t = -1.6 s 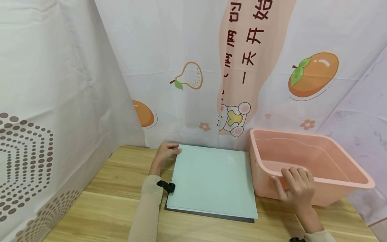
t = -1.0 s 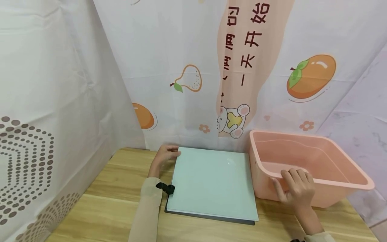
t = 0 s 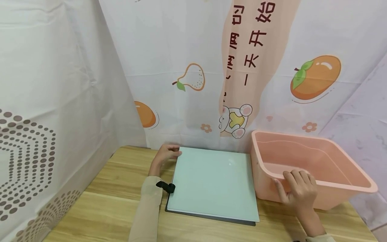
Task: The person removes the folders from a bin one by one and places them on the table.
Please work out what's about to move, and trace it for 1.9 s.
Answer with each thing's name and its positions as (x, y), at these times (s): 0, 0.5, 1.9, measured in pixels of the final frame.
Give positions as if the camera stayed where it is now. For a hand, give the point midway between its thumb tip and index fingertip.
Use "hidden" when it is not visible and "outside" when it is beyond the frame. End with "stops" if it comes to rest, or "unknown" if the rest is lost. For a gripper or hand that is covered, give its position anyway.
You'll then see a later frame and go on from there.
left hand: (179, 151) (179, 149) (178, 138)

